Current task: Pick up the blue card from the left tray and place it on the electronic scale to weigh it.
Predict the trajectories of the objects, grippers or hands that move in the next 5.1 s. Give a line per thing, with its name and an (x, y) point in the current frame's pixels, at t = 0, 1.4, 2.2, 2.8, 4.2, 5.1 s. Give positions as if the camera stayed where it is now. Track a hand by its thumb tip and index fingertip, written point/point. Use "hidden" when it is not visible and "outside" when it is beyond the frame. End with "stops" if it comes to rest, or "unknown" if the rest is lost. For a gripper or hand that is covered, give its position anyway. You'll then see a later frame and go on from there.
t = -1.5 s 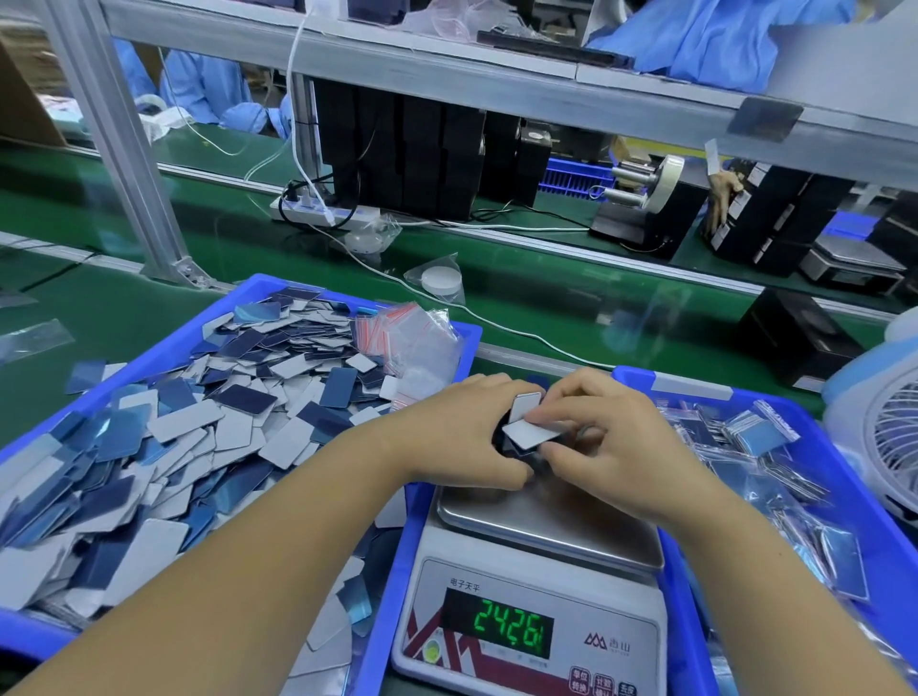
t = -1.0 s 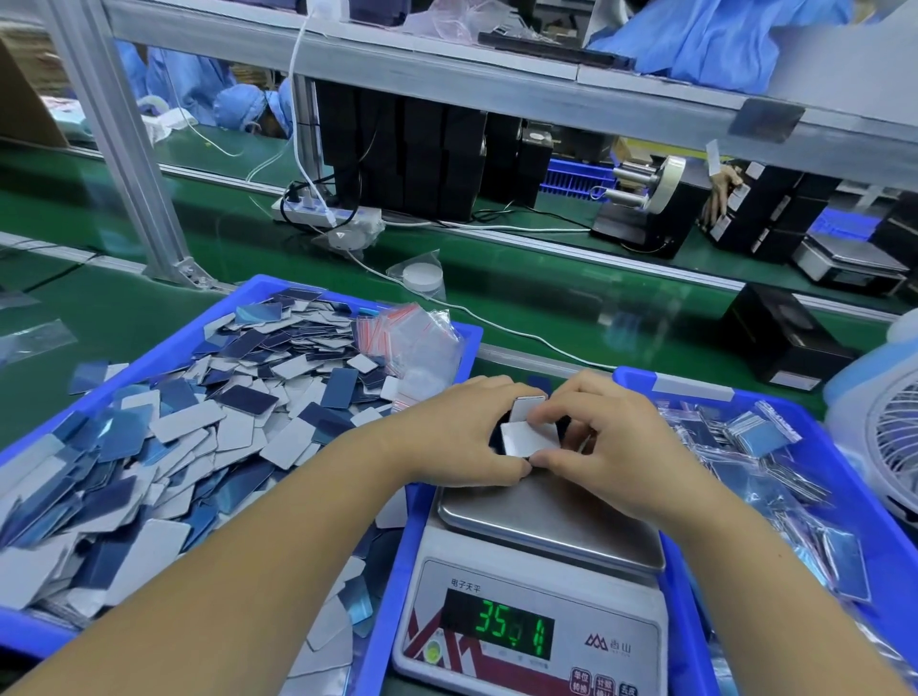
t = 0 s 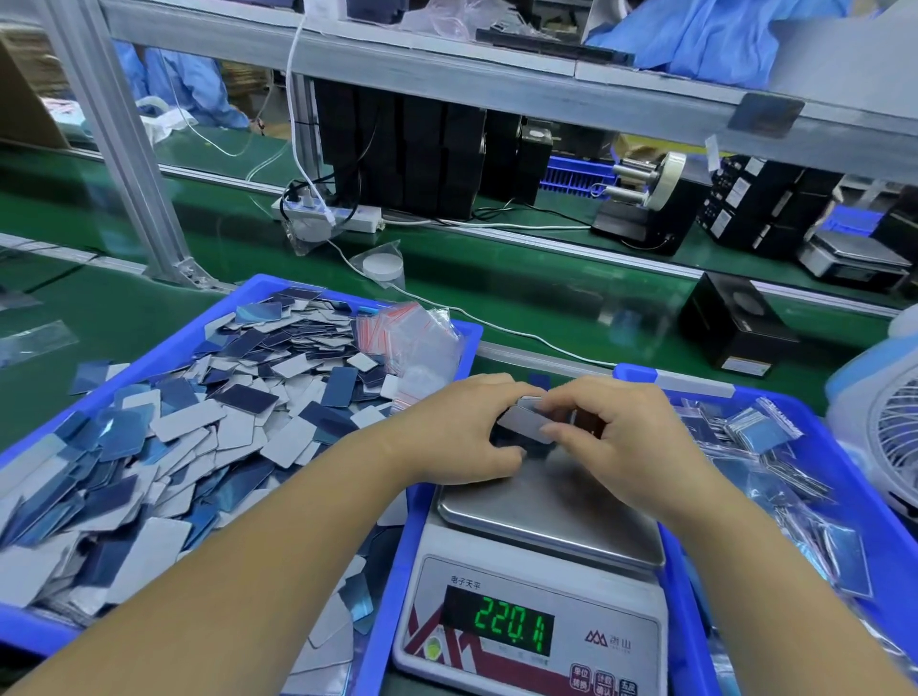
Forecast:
stack of blue and white cards: (528, 423) (531, 414) (538, 422) (543, 421) (552, 406) (528, 420)
left hand: (523, 445)/(553, 399) (517, 428)/(515, 422) (524, 438)/(551, 366) (538, 440)/(572, 358) (533, 433)/(539, 342) (551, 413)/(579, 382)
right hand: (548, 431)/(537, 416) (547, 409)/(522, 392) (531, 445)/(522, 412) (537, 446)/(519, 416) (539, 420)/(545, 381) (493, 467)/(517, 338)

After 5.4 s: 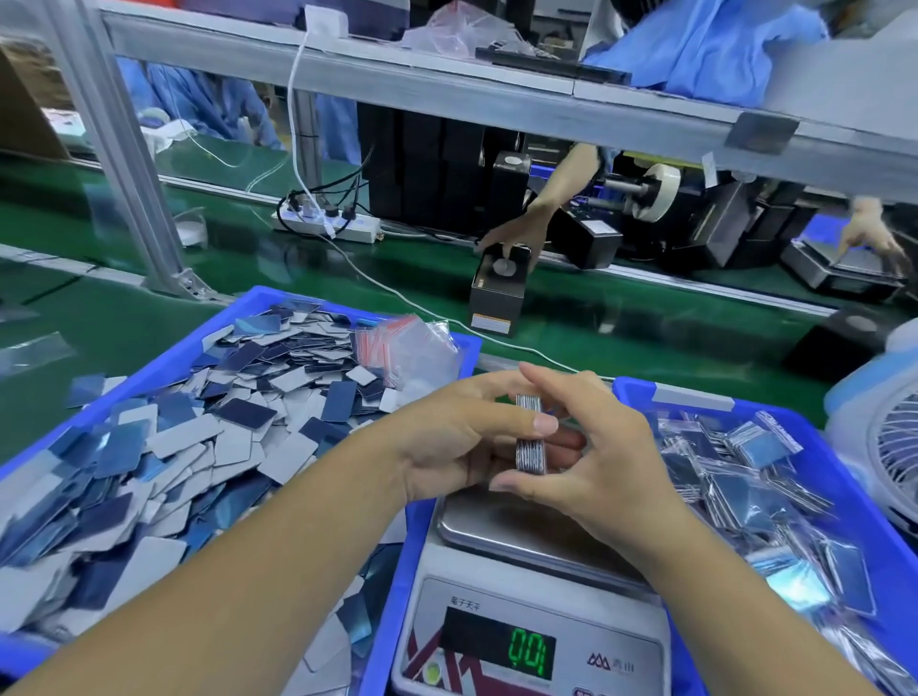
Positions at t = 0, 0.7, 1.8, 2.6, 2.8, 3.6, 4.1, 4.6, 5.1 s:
stack of blue and white cards: (531, 438) (509, 462) (529, 410) (520, 396) (523, 397) (532, 391) (551, 421) (559, 399) (543, 441)
left hand: (556, 427)/(582, 394) (519, 490)/(563, 445) (520, 412)/(527, 407) (514, 395)/(524, 394) (516, 391)/(526, 392) (524, 386)/(537, 388) (534, 412)/(550, 412) (534, 388)/(550, 392) (523, 448)/(546, 425)
right hand: (490, 481)/(516, 361) (506, 480)/(492, 430) (536, 428)/(538, 381) (561, 400)/(570, 392) (564, 400)/(561, 394) (531, 410)/(532, 389) (530, 425)/(526, 378) (535, 409)/(553, 393) (524, 459)/(537, 438)

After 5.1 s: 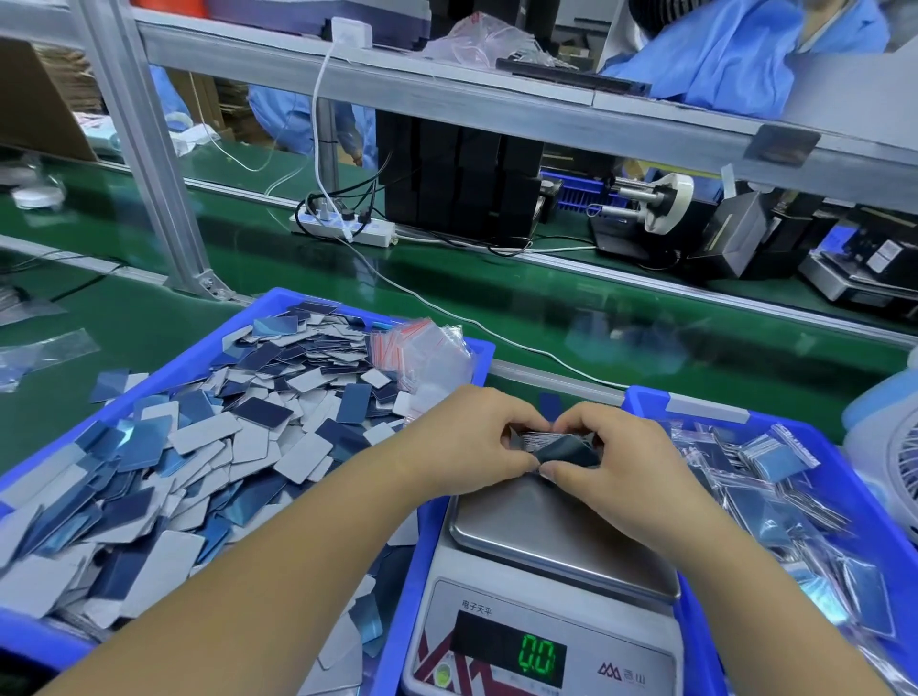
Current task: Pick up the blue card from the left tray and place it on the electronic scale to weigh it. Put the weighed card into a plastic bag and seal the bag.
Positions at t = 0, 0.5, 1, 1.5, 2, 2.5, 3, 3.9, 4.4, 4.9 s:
stack of blue and white cards: (556, 448) (567, 457) (566, 456) (562, 458) (559, 452) (568, 455) (575, 445) (553, 435) (578, 398) (571, 403)
small clear zip bag: hidden hidden hidden hidden hidden hidden hidden (430, 351) (536, 363) (524, 371)
left hand: (536, 455)/(560, 432) (551, 454)/(567, 428) (550, 459)/(563, 433) (551, 466)/(566, 436) (549, 453)/(560, 443) (549, 493)/(552, 403) (550, 482)/(561, 394) (413, 369)/(423, 368) (531, 388)/(505, 377) (538, 425)/(539, 429)
right hand: (537, 466)/(551, 445) (550, 470)/(565, 447) (555, 473)/(568, 446) (571, 451)/(563, 443) (579, 446)/(569, 447) (562, 470)/(561, 453) (554, 461)/(559, 445) (548, 447)/(546, 441) (573, 401)/(570, 390) (567, 410)/(566, 392)

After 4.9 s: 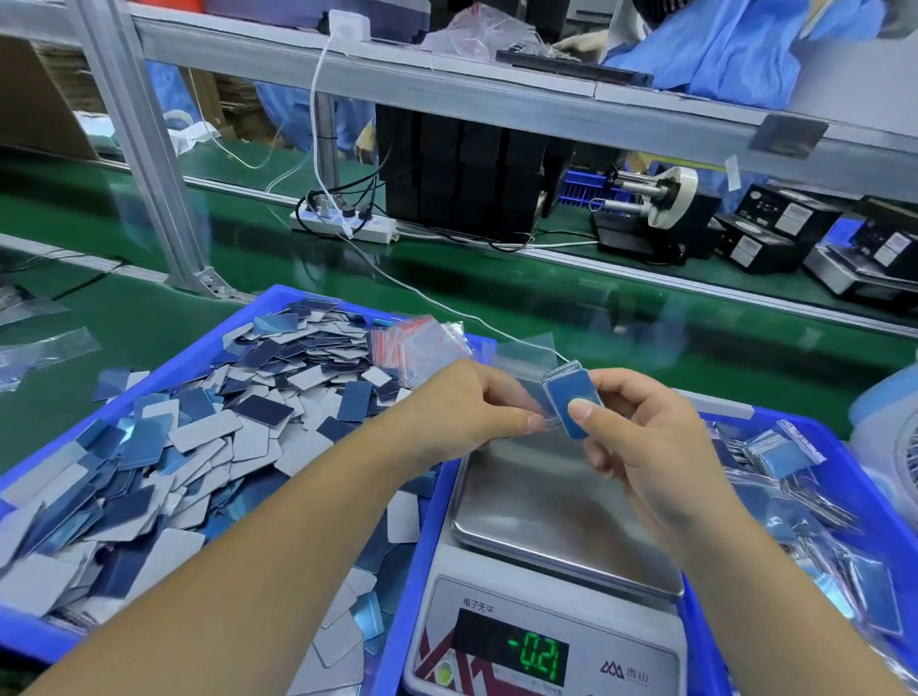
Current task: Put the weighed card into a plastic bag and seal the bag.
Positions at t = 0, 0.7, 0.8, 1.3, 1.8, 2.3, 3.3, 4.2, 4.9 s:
stack of blue and white cards: (572, 399) (562, 445) (562, 446) (561, 406) (568, 397) (553, 414) (529, 380) (537, 400) (548, 443)
small clear zip bag: (525, 367) (506, 367) (506, 370) (497, 362) (512, 361) (524, 349) (519, 359) (541, 390) (546, 431)
left hand: (539, 421)/(541, 425) (528, 402)/(532, 410) (538, 387)/(517, 409) (527, 373)/(529, 384) (543, 387)/(541, 395) (545, 397)/(559, 388) (558, 390)/(559, 388) (570, 422)/(588, 393) (546, 411)/(549, 393)
right hand: (569, 406)/(567, 388) (549, 454)/(550, 444) (550, 455)/(548, 444) (558, 419)/(556, 396) (563, 408)/(567, 381) (541, 421)/(551, 405) (558, 412)/(560, 392) (581, 388)/(574, 391) (571, 412)/(570, 405)

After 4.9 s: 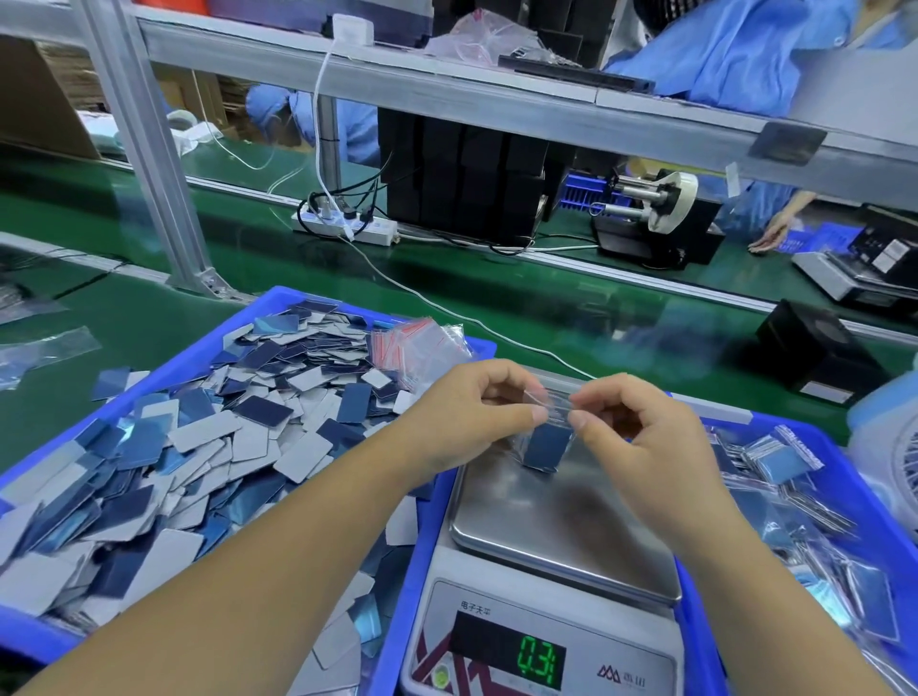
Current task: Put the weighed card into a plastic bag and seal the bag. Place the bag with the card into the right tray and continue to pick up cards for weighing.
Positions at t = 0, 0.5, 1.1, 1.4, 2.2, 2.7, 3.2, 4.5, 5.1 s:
stack of blue and white cards: (546, 446) (545, 449) (546, 456) (546, 458) (551, 461) (555, 467) (556, 466) (635, 419) (720, 475)
small clear zip bag: (545, 435) (546, 437) (545, 447) (545, 450) (550, 452) (551, 461) (551, 461) (630, 417) (717, 469)
left hand: (545, 414)/(548, 397) (535, 406)/(532, 403) (554, 417)/(555, 415) (550, 420)/(552, 422) (542, 422)/(533, 421) (530, 406)/(538, 410) (468, 335)/(473, 384) (515, 349)/(516, 380) (491, 361)/(503, 387)
right hand: (570, 416)/(569, 409) (575, 415)/(613, 407) (563, 422)/(581, 410) (564, 425)/(580, 413) (569, 424)/(623, 419) (573, 425)/(583, 427) (583, 419)/(582, 426) (613, 437)/(617, 392) (758, 474)/(779, 503)

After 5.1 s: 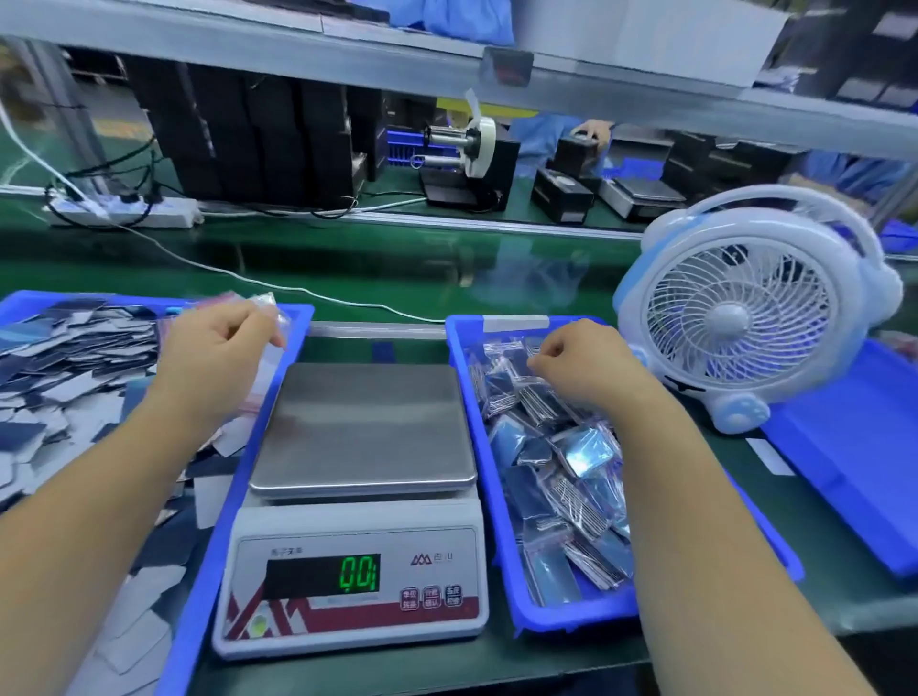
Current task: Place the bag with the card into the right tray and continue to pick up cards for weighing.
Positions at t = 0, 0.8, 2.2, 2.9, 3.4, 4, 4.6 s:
loose handful of blue and white cards: hidden hidden (138, 334) (22, 327) (106, 338) (298, 366) (364, 429)
left hand: (267, 313)/(287, 336) (37, 389)/(38, 391) (118, 329)/(140, 332) (23, 299)/(37, 296) (90, 290)/(100, 298) (285, 315)/(283, 311) (336, 359)/(344, 374)
right hand: (539, 361)/(558, 379) (276, 413)/(272, 424) (265, 414)/(260, 425) (283, 403)/(271, 413) (283, 400)/(275, 410) (347, 287)/(344, 301) (391, 332)/(388, 350)

